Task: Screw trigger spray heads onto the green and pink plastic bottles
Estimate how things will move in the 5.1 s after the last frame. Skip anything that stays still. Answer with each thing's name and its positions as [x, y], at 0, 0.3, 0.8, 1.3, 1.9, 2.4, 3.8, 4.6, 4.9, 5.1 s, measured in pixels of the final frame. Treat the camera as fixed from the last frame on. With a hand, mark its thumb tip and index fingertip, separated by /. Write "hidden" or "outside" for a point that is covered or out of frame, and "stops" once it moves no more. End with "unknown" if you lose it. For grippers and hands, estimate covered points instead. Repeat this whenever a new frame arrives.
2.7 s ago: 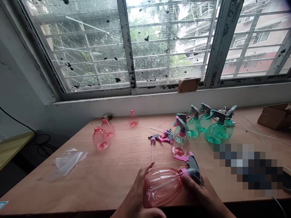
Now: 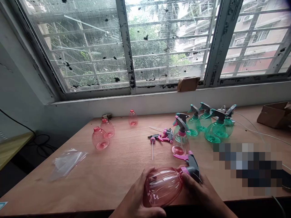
pink plastic bottle with grey and pink trigger spray head: [166, 185] [166, 185] [166, 185] [166, 185] [166, 184] [165, 183] [170, 176] [170, 176] [170, 178] [171, 180]
left hand: outside/[154, 168] outside/[154, 168] outside/[155, 168] outside/[154, 168] [164, 217]/[155, 167] outside/[156, 169] [157, 191]/[153, 165] [157, 188]/[152, 162] [161, 200]/[154, 166] [163, 210]/[154, 164]
right hand: [181, 172]/[183, 180] [182, 172]/[184, 181] [182, 172]/[184, 182] [182, 172]/[184, 181] [182, 172]/[186, 184] [182, 170]/[186, 184] [186, 166]/[188, 180] [186, 167]/[188, 181] [186, 167]/[188, 179] [187, 166]/[187, 174]

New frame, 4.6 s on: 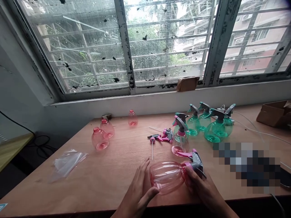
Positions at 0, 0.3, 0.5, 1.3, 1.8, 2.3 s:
left hand: [157, 188]/[152, 162] [161, 200]/[154, 166] [163, 210]/[154, 164] [165, 214]/[155, 166] [163, 209]/[152, 163] [156, 199]/[155, 167]
right hand: [186, 167]/[188, 180] [186, 167]/[188, 179] [187, 166]/[186, 174] [186, 167]/[187, 179] [186, 166]/[186, 175] unknown

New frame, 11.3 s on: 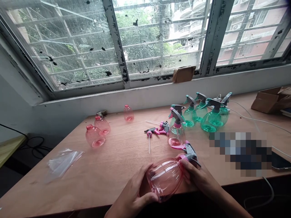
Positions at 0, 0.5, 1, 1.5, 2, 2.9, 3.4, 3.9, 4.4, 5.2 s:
left hand: [158, 198]/[154, 165] [158, 198]/[155, 165] [159, 198]/[154, 164] [159, 200]/[152, 160] [158, 204]/[151, 160] [155, 198]/[151, 161] [160, 203]/[150, 158] [150, 190]/[147, 156] [153, 188]/[149, 159] [161, 206]/[149, 157]

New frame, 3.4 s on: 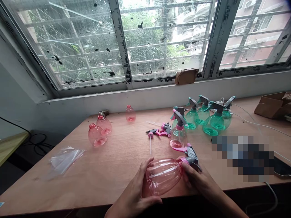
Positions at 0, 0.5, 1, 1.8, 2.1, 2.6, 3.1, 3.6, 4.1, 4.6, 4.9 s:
left hand: [161, 204]/[152, 159] [152, 191]/[149, 157] [155, 189]/[151, 159] [163, 207]/[151, 158] [151, 190]/[152, 158] [162, 204]/[151, 159] [152, 190]/[152, 160] [162, 205]/[152, 159] [163, 211]/[152, 159] [155, 192]/[153, 161] [156, 192]/[153, 162]
right hand: [181, 163]/[184, 174] [181, 163]/[185, 177] [181, 163]/[186, 179] [181, 163]/[186, 179] [181, 163]/[184, 177] [181, 162]/[179, 167] [181, 163]/[186, 180] [181, 163]/[182, 173] [181, 163]/[185, 177] [180, 163]/[185, 178] [181, 163]/[186, 180]

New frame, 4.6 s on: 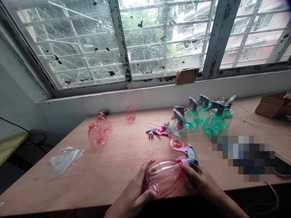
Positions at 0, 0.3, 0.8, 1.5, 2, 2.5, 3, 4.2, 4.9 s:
left hand: [155, 192]/[153, 161] [156, 193]/[153, 162] [157, 193]/[154, 163] [157, 193]/[154, 164] [157, 192]/[154, 163] [157, 192]/[154, 164] [157, 192]/[154, 163] [157, 192]/[154, 164] [163, 201]/[154, 160]
right hand: [181, 163]/[185, 179] [181, 163]/[187, 180] [181, 163]/[181, 171] [182, 163]/[180, 168] [182, 163]/[182, 172] [182, 163]/[178, 167] [182, 163]/[187, 179] stops

